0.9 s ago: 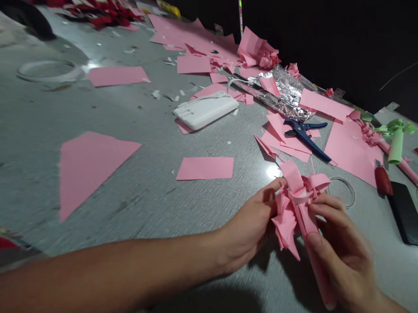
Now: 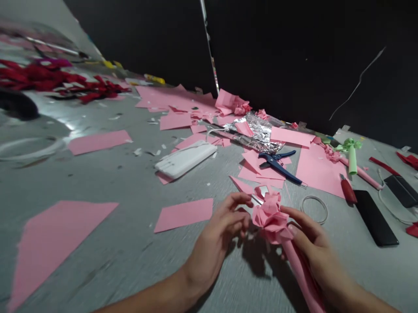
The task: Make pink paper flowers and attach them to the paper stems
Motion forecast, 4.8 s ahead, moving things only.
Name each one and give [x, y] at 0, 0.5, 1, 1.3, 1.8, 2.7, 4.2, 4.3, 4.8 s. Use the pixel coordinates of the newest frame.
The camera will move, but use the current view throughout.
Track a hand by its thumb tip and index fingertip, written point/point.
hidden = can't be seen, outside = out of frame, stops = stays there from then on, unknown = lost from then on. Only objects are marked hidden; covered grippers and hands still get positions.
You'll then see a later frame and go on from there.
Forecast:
pink paper flower with rolled stem: [285, 239] [285, 251] [283, 254] [284, 258] [293, 266] [392, 140] [299, 207] [300, 205] [303, 191]
left hand: [248, 209]/[252, 202] [265, 235]/[269, 227] [266, 232]/[274, 227] [267, 233]/[273, 228] [236, 199]/[243, 202] [243, 197]/[250, 193] [254, 205]/[260, 203] [255, 208]/[261, 205] [262, 220]/[269, 220]
right hand: [284, 225]/[275, 211] [278, 236]/[269, 218] [276, 239]/[263, 227] [277, 242]/[263, 235] [289, 285]/[277, 251] outside [278, 211]/[294, 226] [278, 210]/[294, 225] [287, 209]/[294, 201]

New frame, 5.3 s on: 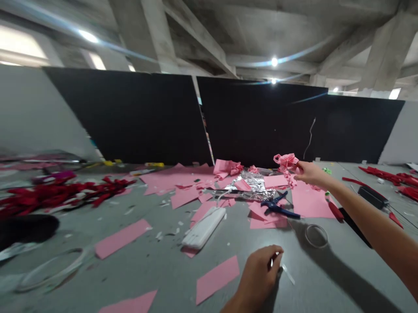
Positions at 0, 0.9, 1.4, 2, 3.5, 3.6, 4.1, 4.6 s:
pink paper flower with rolled stem: [292, 165] [265, 160] [284, 177] [293, 184] stops
blue-handled pliers: [273, 205] [273, 205] [273, 205] [273, 205] [273, 205] [273, 205] [273, 205] [281, 190]
left hand: [280, 252]/[284, 255] [281, 258]/[286, 257] [281, 258]/[286, 258] [287, 260]/[291, 259] [281, 257]/[279, 256] [280, 263]/[280, 261] [262, 225]/[264, 213] [264, 231]/[262, 223]
right hand: [296, 175]/[295, 170] [270, 164]/[272, 161] [288, 182]/[289, 177] [307, 211]/[304, 207] [306, 225]/[301, 224] [306, 226]/[301, 226] [291, 215]/[287, 209] [288, 198]/[285, 198]

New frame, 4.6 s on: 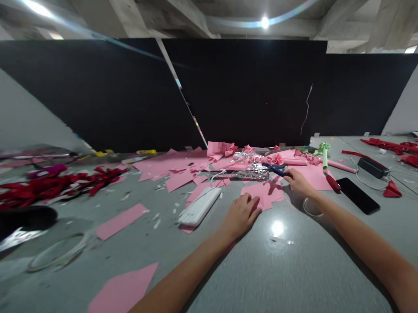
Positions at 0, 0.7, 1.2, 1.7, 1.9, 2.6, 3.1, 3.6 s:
blue-handled pliers: [276, 169] [276, 170] [279, 171] [271, 179] [269, 184] [269, 187] stops
large pink paper sheet: [313, 177] [313, 177] [313, 177] [313, 177] [313, 177] [313, 177] [313, 177] [304, 176]
pink paper offcut: [259, 194] [254, 199] [253, 199] [251, 194] stops
left hand: [261, 209]/[260, 201] [253, 207]/[254, 209] [258, 213]/[259, 203] stops
right hand: [285, 176]/[282, 176] [288, 180]/[285, 179] [290, 179]/[286, 178] [283, 186]/[280, 183] [282, 188]/[279, 187] [280, 192]/[278, 190] [296, 185]/[299, 175] [306, 181]/[304, 168]

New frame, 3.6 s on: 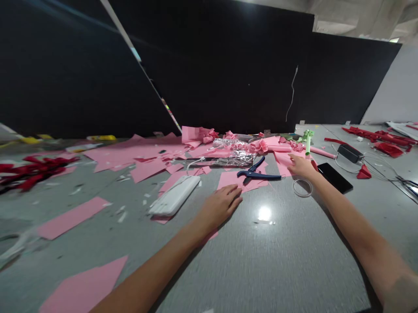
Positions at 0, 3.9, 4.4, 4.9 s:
large pink paper sheet: [287, 163] hidden outside outside
left hand: [241, 197]/[243, 190] [251, 216]/[253, 217] unknown
right hand: [289, 167]/[288, 155] [280, 213]/[273, 211] unknown

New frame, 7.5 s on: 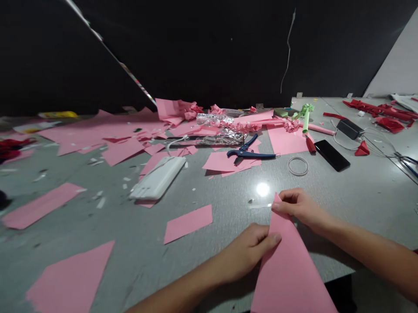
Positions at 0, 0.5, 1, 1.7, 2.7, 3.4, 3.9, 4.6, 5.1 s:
large pink paper sheet: [287, 270] [285, 266] [285, 257] [285, 256] [278, 263] [275, 247] [275, 245] [277, 232] [283, 227]
left hand: [285, 234]/[273, 257] [288, 243]/[270, 263] [284, 248]/[266, 270] [284, 249]/[265, 271] [279, 218]/[279, 231] [261, 192]/[268, 199] [257, 193]/[264, 200] [252, 191]/[259, 207] [273, 212]/[273, 197]
right hand: [268, 206]/[283, 215] [269, 206]/[276, 216] [272, 209]/[271, 217] [271, 204]/[270, 215] [275, 190]/[280, 202] [273, 197]/[281, 207] [265, 215]/[263, 212] [272, 206]/[273, 201] [277, 198]/[278, 194]

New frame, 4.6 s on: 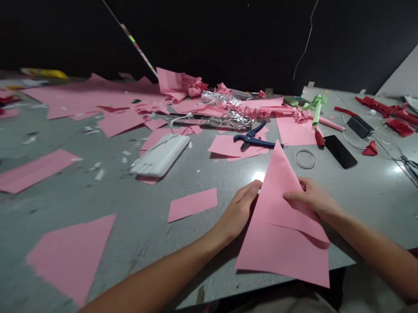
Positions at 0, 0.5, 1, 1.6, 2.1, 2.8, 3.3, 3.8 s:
large pink paper sheet: [285, 222] [290, 217] [290, 216] [297, 233] [291, 235] [285, 228] [288, 235] [291, 240]
left hand: [262, 179]/[268, 196] [283, 202]/[281, 187] [278, 193]/[282, 189] [284, 218]/[285, 226] [280, 220]/[283, 227] [273, 203]/[280, 199] [277, 212]/[286, 214] [276, 221]/[276, 227]
right hand: [281, 196]/[281, 191] [287, 189]/[286, 185] [289, 183]/[287, 184] [305, 162]/[301, 173] [302, 162]/[295, 171] [291, 180]/[306, 189] [295, 172]/[307, 187] [303, 163]/[298, 169]

